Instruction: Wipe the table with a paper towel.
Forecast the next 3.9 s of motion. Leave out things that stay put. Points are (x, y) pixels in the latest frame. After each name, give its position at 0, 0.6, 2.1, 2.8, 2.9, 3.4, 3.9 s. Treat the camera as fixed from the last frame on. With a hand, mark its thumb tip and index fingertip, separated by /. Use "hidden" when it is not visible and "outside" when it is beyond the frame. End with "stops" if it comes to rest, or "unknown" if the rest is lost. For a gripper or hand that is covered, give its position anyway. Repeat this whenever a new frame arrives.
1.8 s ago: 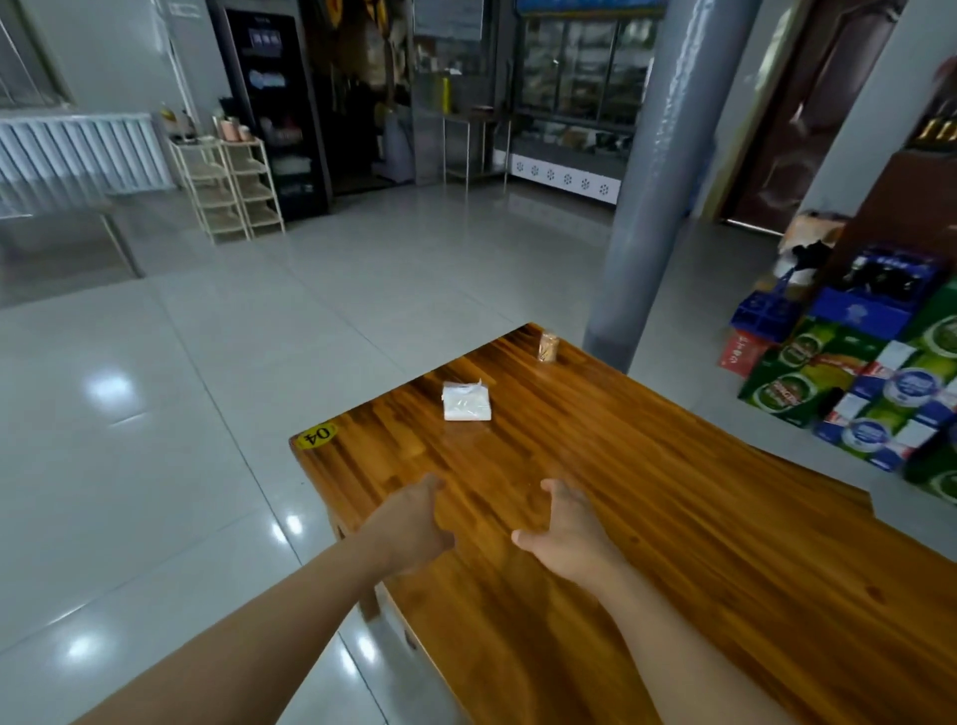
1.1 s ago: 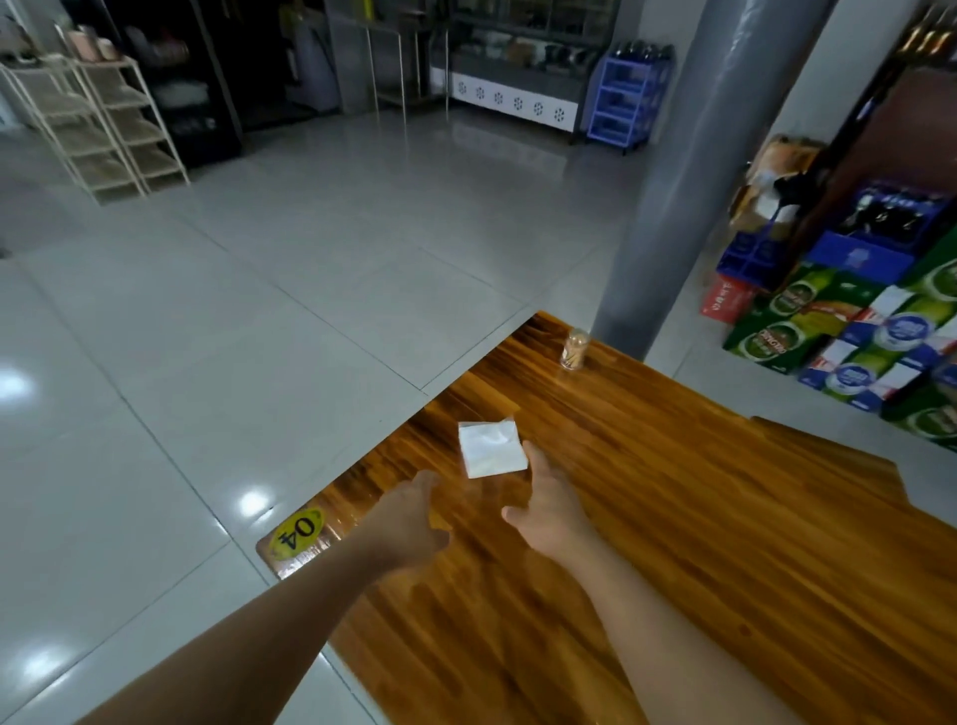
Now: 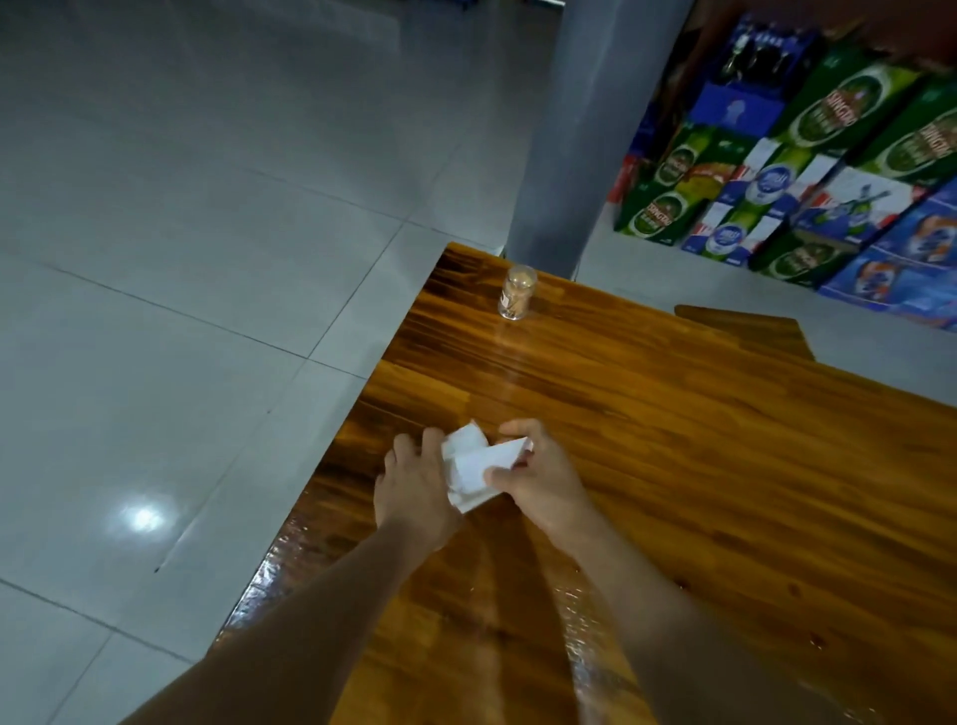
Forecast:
white tissue pack in clear plastic: (465, 460) (530, 440) (756, 426) stops
white paper towel sheet: (495, 463) (573, 469) (859, 538) (783, 566) (759, 584) (683, 539) (595, 519)
left hand: (468, 504)/(440, 428) (518, 480)/(516, 398) (730, 497)/(713, 436) (726, 564)/(741, 516) (724, 564)/(740, 517) (611, 518)/(625, 479) (541, 506)/(568, 462)
right hand: (486, 470)/(495, 433) (577, 473)/(574, 427) (877, 543)/(891, 537) (798, 599)/(787, 573) (782, 620)/(770, 601) (702, 571)/(692, 552) (613, 538)/(603, 526)

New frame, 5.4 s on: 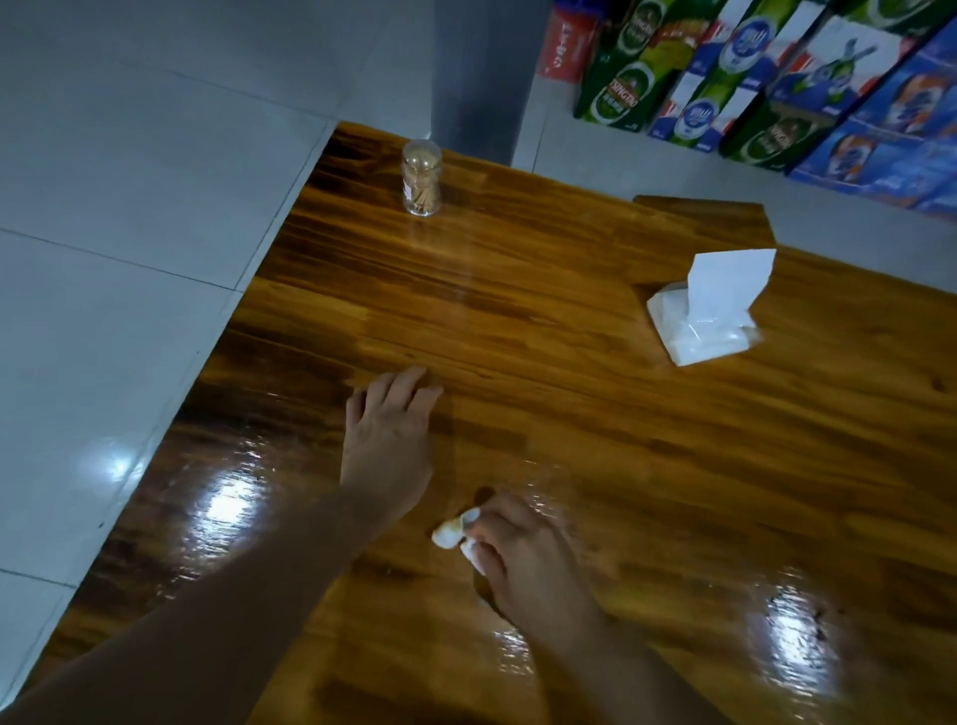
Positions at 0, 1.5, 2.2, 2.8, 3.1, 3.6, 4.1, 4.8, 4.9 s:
white paper towel sheet: (461, 535) (405, 418) (406, 415) (437, 610) (539, 677) (727, 714) (767, 689) (859, 553) (822, 564)
left hand: (416, 425)/(440, 375) (261, 441)/(269, 399) (243, 507)/(260, 440) (346, 619)/(361, 537) (432, 655)/(460, 578) (598, 717)/(606, 634) (698, 665)/(716, 598) (698, 567)/(732, 522) (712, 575)/(729, 526)
right hand: (476, 544)/(465, 538) (415, 418)/(410, 406) (418, 416)/(414, 401) (457, 619)/(448, 600) (566, 699)/(548, 670) outside/(735, 724) outside (879, 574)/(868, 557) (848, 591)/(833, 570)

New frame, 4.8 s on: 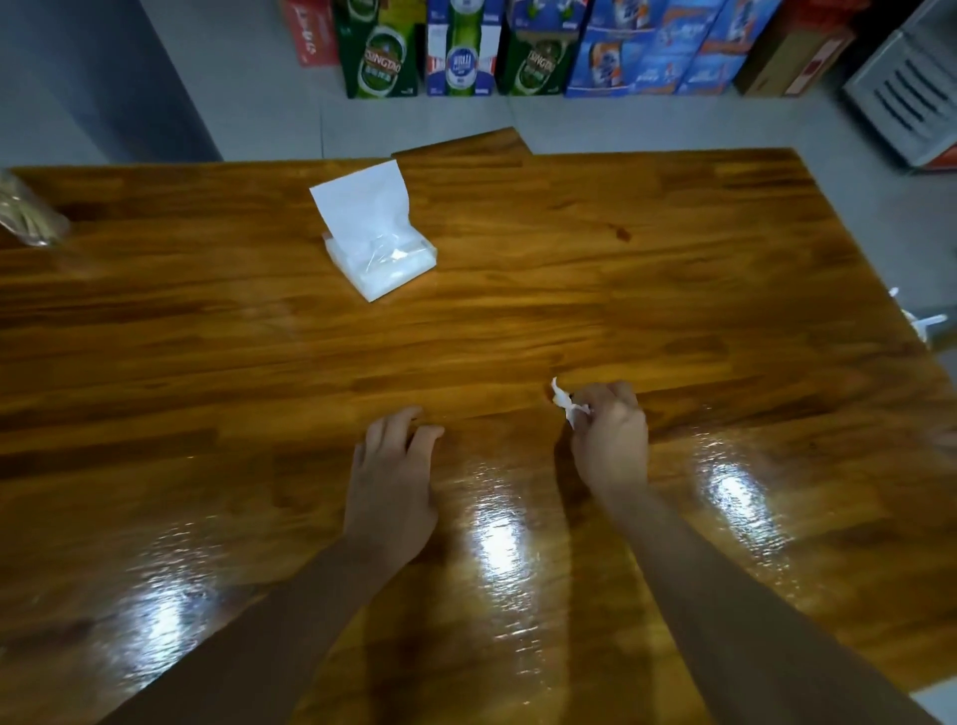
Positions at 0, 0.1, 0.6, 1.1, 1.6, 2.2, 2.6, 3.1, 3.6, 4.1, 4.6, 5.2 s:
white paper towel sheet: (568, 404) (536, 427) (598, 499) (613, 543) (571, 501) (712, 476) (837, 423) (806, 370) (740, 299) (624, 219) (602, 214) (647, 240)
left hand: (415, 480)/(438, 425) (429, 481)/(438, 430) (507, 508)/(518, 447) (559, 527)/(571, 461) (543, 501)/(555, 441) (634, 487)/(656, 436) (698, 423)/(705, 382) (711, 396)/(710, 351) (639, 326)/(630, 284) (574, 261)/(565, 224) stops
right hand: (585, 414)/(577, 403) (558, 440)/(547, 428) (611, 526)/(602, 508) (640, 548)/(617, 531) (593, 506)/(577, 490) (746, 490)/(718, 487) (850, 435)/(841, 421) (822, 381)/(807, 358) (748, 310)/(736, 290) (648, 223)/(634, 212) (616, 219)/(606, 198) (651, 231)/(650, 232)

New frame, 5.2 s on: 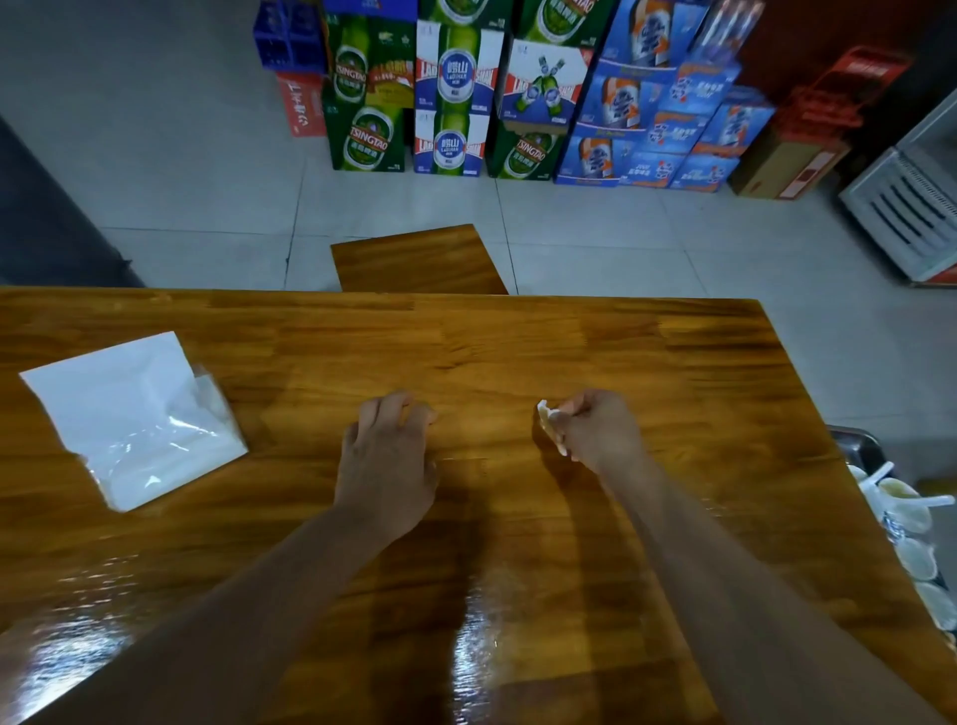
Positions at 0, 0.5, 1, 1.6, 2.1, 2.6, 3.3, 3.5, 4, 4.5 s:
white paper towel sheet: (552, 423) (505, 431) (491, 369) (666, 452) (766, 580) outside outside outside outside outside
left hand: (438, 450)/(437, 397) (443, 440)/(441, 386) (405, 439)/(398, 384) (473, 494)/(477, 435) (590, 603)/(593, 532) outside/(610, 666) outside outside outside outside
right hand: (558, 412)/(555, 414) (524, 435)/(501, 422) (508, 371)/(495, 359) (683, 468)/(668, 445) (786, 602)/(763, 573) outside outside outside outside outside

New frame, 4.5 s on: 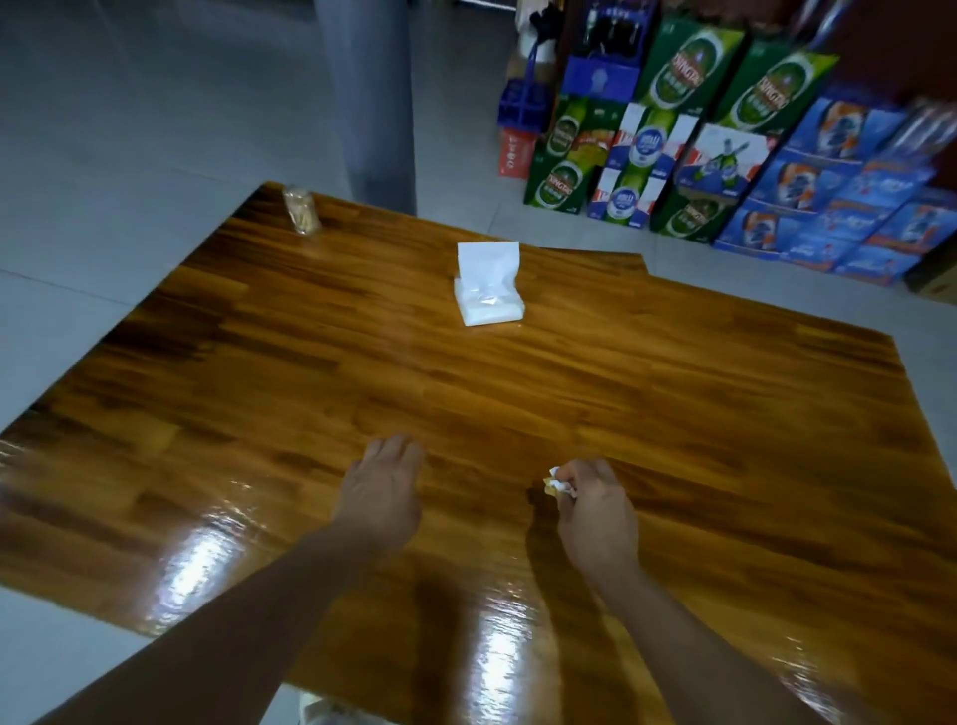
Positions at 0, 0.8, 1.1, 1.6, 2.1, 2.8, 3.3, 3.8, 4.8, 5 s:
white tissue pack in clear plastic: (489, 294) (489, 294) (489, 294) (489, 294) (489, 294) (489, 294) (489, 297) (494, 347) (455, 506) (464, 577)
white paper towel sheet: (559, 484) (344, 396) (317, 408) (375, 418) (532, 435) (556, 347) (573, 359) (607, 401) (657, 541) (694, 634)
left hand: (419, 493)/(427, 438) (178, 401)/(182, 349) (97, 417)/(98, 365) (138, 441)/(149, 390) (322, 432)/(331, 380) (456, 328)/(462, 287) (463, 310)/(468, 293) (467, 337)/(473, 337) (414, 513)/(419, 488) (411, 585)/(420, 560)
right hand: (567, 489)/(555, 472) (348, 394)/(343, 379) (323, 407)/(312, 397) (386, 424)/(376, 405) (548, 445)/(536, 426) (566, 351)/(560, 340) (579, 361)/(577, 351) (614, 406)/(612, 394) (670, 555)/(661, 530) (708, 650)/(700, 616)

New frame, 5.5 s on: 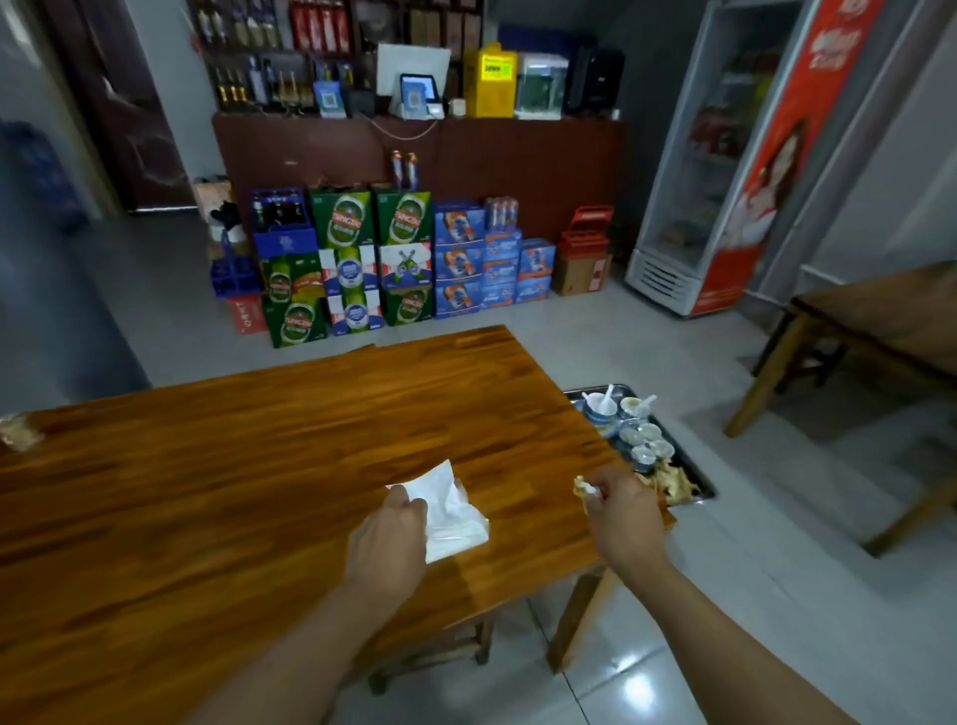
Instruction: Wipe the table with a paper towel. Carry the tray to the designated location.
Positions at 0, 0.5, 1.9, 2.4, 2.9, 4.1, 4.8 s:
white tissue pack in clear plastic: (446, 517) (673, 480) (642, 438) (642, 429) (617, 424) (640, 401) (640, 401)
white paper towel sheet: (585, 489) (807, 485) (676, 454) (681, 441) hidden hidden hidden
left hand: (417, 524)/(421, 517) (670, 479)/(661, 461) (640, 442)/(635, 443) (639, 433)/(634, 430) (622, 428)/(614, 426) (668, 375)/(642, 377) (662, 400)/(651, 418)
right hand: (595, 492)/(588, 479) (813, 489)/(813, 481) (681, 448)/(676, 451) (684, 440)/(679, 437) (666, 431)/(663, 427) (691, 365)/(676, 357) (667, 365)/(650, 359)

